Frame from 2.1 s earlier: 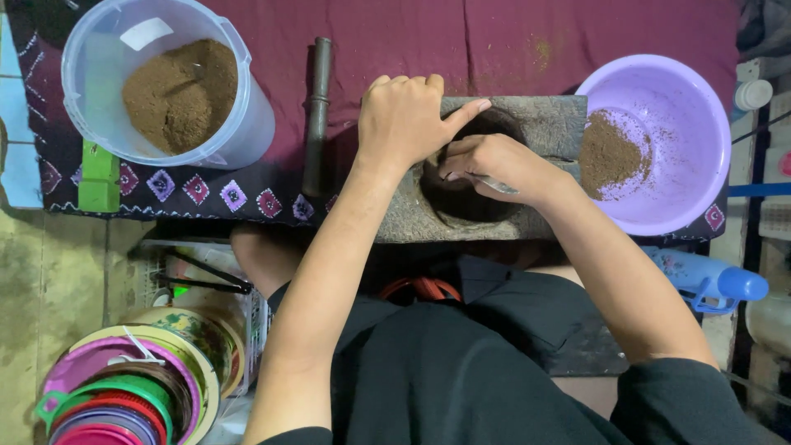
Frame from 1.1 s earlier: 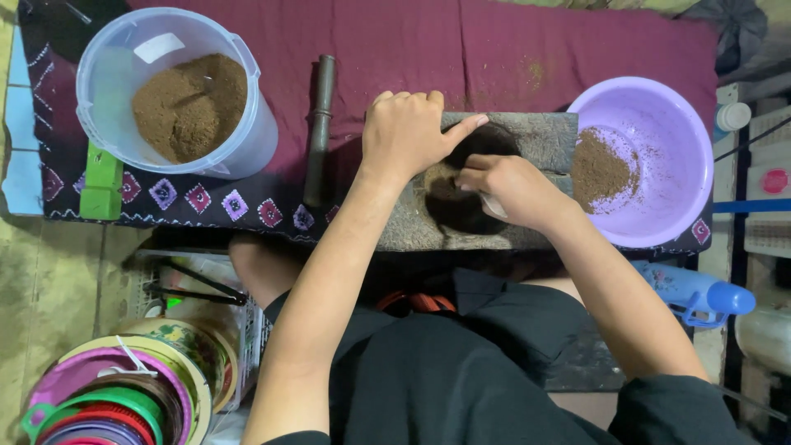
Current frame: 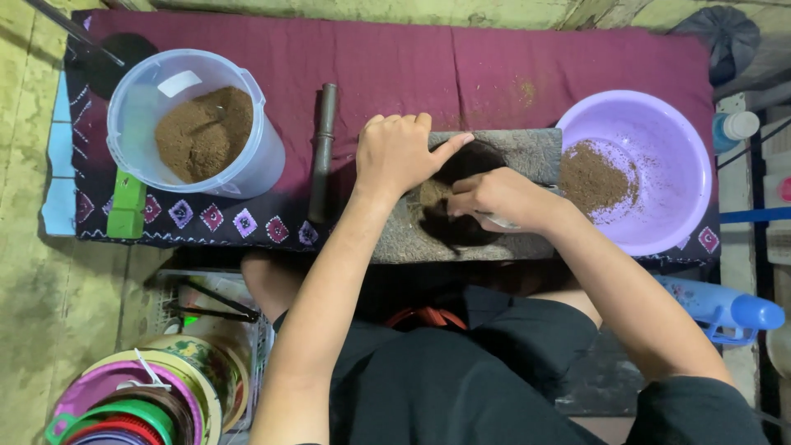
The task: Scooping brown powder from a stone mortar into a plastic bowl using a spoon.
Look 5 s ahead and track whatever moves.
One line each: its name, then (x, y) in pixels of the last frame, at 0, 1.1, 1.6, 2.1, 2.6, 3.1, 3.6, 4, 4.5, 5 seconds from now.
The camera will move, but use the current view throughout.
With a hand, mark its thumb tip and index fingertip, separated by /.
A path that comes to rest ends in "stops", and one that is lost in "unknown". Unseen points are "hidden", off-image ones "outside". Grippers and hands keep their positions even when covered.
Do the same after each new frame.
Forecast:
metal spoon: (480, 214) (474, 213) (476, 216) (483, 227) (482, 224) (475, 222) (470, 225) (492, 236) (479, 239) (471, 248)
right hand: (461, 208)/(465, 213) (468, 201)/(454, 200) (471, 205)/(449, 205) (483, 218)/(458, 222) (484, 211)/(464, 205) (483, 211)/(464, 191) (481, 199)/(471, 187) (491, 220)/(477, 210) (488, 223)/(476, 214) (472, 228)/(468, 219)

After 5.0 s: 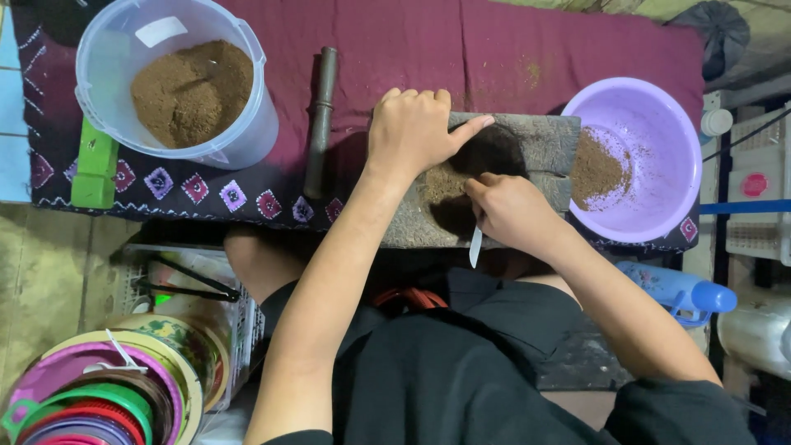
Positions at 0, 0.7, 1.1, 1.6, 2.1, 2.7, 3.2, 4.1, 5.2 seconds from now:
metal spoon: (478, 230) (487, 220) (476, 207) (485, 205) (483, 204) (497, 214) (506, 222) (516, 188) (508, 180)
right hand: (481, 209)/(477, 201) (475, 188)/(466, 181) (445, 182)/(443, 182) (448, 183)/(451, 188) (451, 186)/(450, 187) (474, 193)/(467, 200) (494, 202)/(477, 202) (515, 187)/(508, 181) (521, 178)/(546, 197)

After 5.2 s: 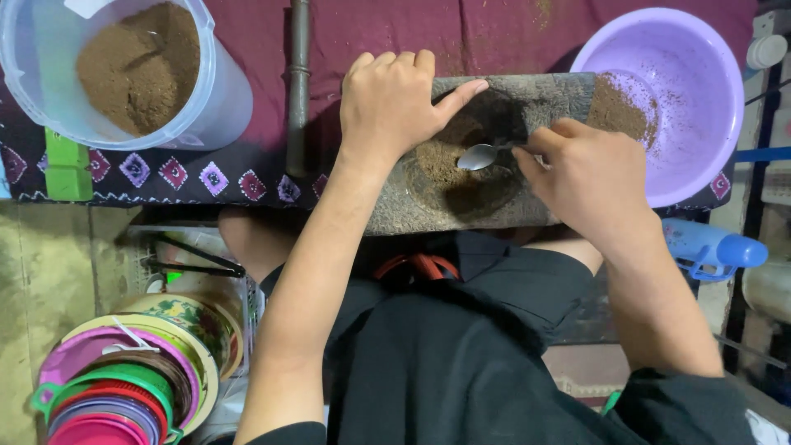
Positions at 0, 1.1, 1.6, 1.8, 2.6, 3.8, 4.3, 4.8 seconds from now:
metal spoon: (504, 148) (448, 150) (465, 149) (479, 147) (480, 148) (492, 168) (509, 141) (690, 85)
left hand: (485, 87)/(415, 80) (484, 83)/(413, 83) (487, 82)/(414, 84) (486, 79)/(414, 76) (482, 84)/(418, 72) (478, 76)/(417, 70) (480, 74)/(416, 69) (476, 69)/(409, 75)
right hand: (520, 145)/(548, 167) (482, 142)/(474, 154) (492, 146)/(481, 139) (513, 148)/(494, 133) (494, 159)/(491, 154) (507, 155)/(513, 157) (525, 129)/(527, 124) (726, 76)/(716, 82)

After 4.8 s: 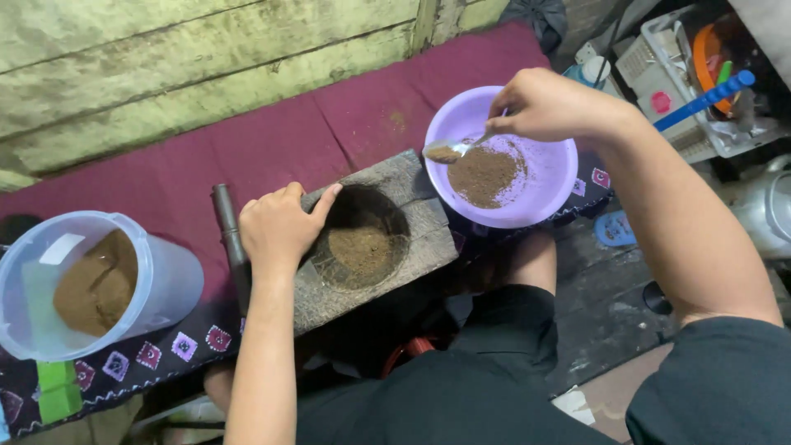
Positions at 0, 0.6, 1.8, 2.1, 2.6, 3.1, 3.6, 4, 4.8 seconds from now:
metal spoon: (473, 142) (548, 99) (385, 244) (385, 250) (383, 253) (489, 133) (536, 88) (459, 141) (371, 227)
right hand: (486, 131)/(490, 133) (568, 120)/(567, 114) (406, 239)/(420, 246) (397, 234)/(413, 242) (377, 240)/(382, 242) (502, 120)/(505, 120) (577, 124)/(564, 122) (487, 154)/(480, 147) (367, 226)/(361, 224)

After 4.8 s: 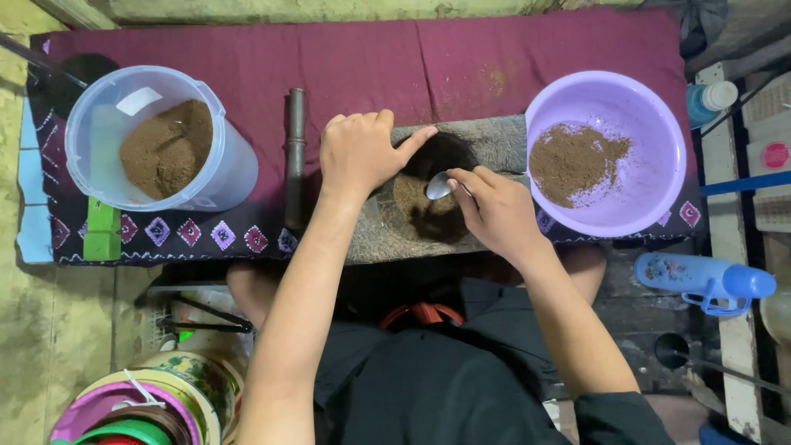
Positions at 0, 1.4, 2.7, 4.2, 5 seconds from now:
metal spoon: (459, 185) (450, 196) (435, 207) (453, 191) (461, 199)
right hand: (455, 183)/(449, 178) (451, 192)/(442, 181) (443, 220)/(431, 204) (443, 181)/(432, 176) (456, 191)/(446, 183)

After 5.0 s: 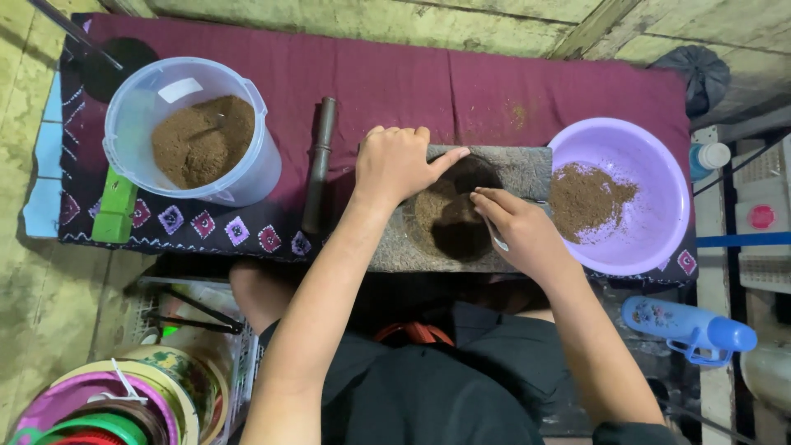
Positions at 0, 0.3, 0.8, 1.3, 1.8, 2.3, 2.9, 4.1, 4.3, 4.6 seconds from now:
metal spoon: (487, 221) (478, 255) (435, 245) (460, 223) (485, 219) (469, 218) (485, 195) (494, 231) stops
right hand: (483, 213)/(474, 204) (472, 243)/(464, 237) (421, 244)/(414, 241) (449, 223)/(440, 217) (478, 220)/(468, 221) (458, 210)/(450, 206) (481, 200)/(476, 191) (489, 228)/(488, 234) stops

